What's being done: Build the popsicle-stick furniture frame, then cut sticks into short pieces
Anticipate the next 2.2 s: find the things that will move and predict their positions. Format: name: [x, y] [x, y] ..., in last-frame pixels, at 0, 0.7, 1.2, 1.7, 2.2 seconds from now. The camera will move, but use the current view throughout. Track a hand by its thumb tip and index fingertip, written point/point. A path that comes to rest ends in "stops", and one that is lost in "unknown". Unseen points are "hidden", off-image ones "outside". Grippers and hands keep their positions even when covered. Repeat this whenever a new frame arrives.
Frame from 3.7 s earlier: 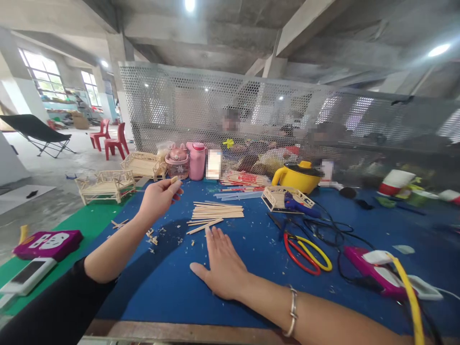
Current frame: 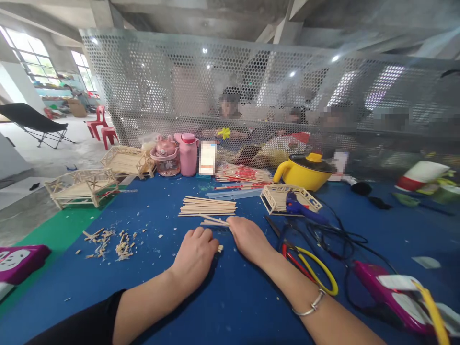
small bunch of long wooden sticks: [215, 222] [210, 233] [214, 233] [210, 233] [215, 228]
left hand: [215, 246]/[216, 253] [198, 227]/[202, 219] [208, 232]/[210, 232] [195, 228]/[197, 234] [197, 231]/[199, 232]
right hand: [232, 225]/[231, 229] [226, 235]/[223, 236] [223, 230]/[217, 222] [225, 234]/[219, 232] [231, 233]/[227, 235]

